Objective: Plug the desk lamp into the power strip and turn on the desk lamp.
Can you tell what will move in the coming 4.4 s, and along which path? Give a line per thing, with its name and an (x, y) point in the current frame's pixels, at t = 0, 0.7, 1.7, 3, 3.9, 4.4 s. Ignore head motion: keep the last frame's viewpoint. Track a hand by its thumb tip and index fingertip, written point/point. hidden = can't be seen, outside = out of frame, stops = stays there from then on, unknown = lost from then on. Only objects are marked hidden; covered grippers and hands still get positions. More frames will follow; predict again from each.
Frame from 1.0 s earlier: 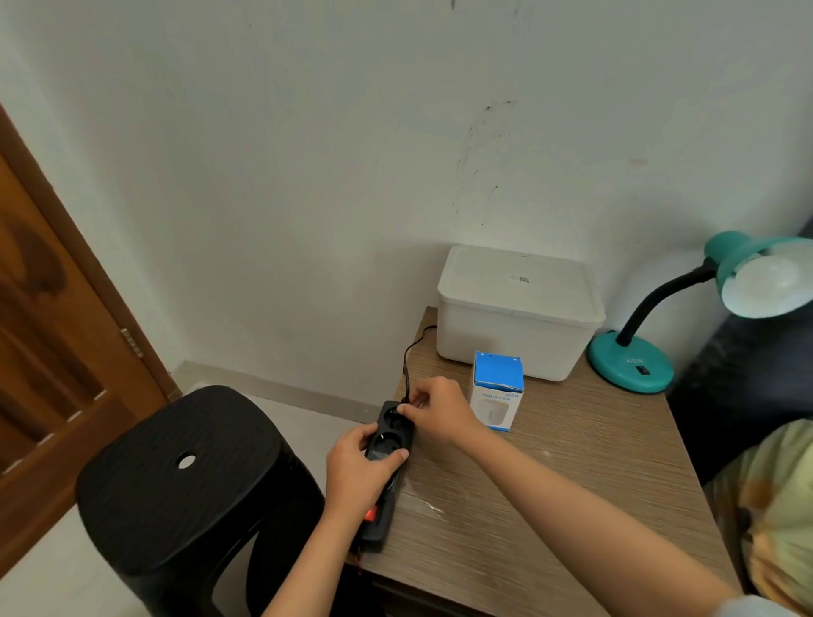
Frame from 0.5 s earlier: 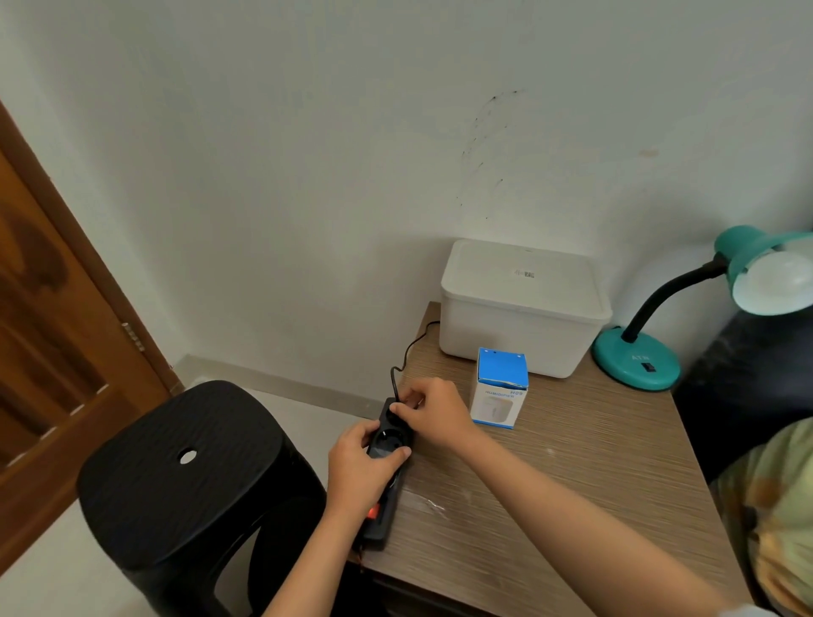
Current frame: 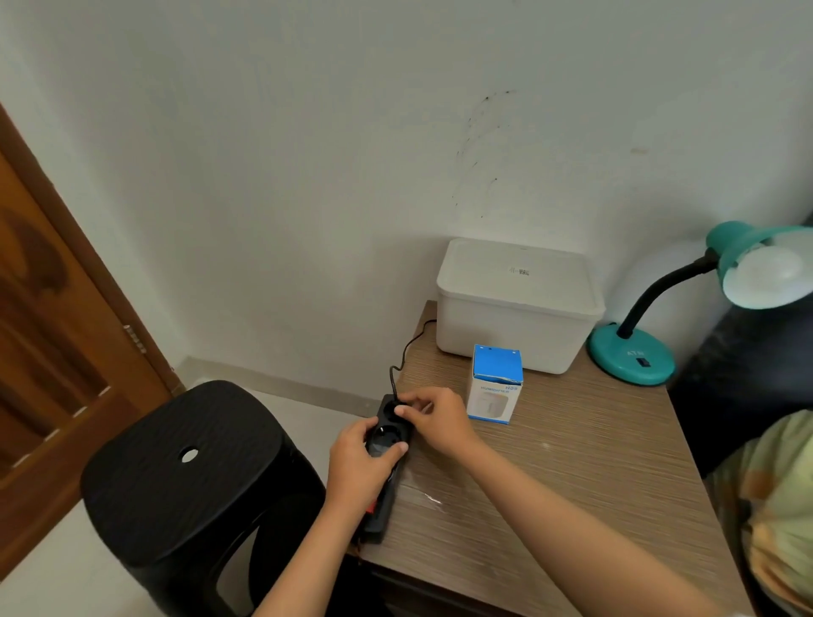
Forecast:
left hand: (406, 443)/(383, 420) (591, 453)/(585, 426) (626, 425)/(611, 386) stops
right hand: (396, 408)/(397, 397) (624, 422)/(622, 413) (628, 374)/(646, 359) stops

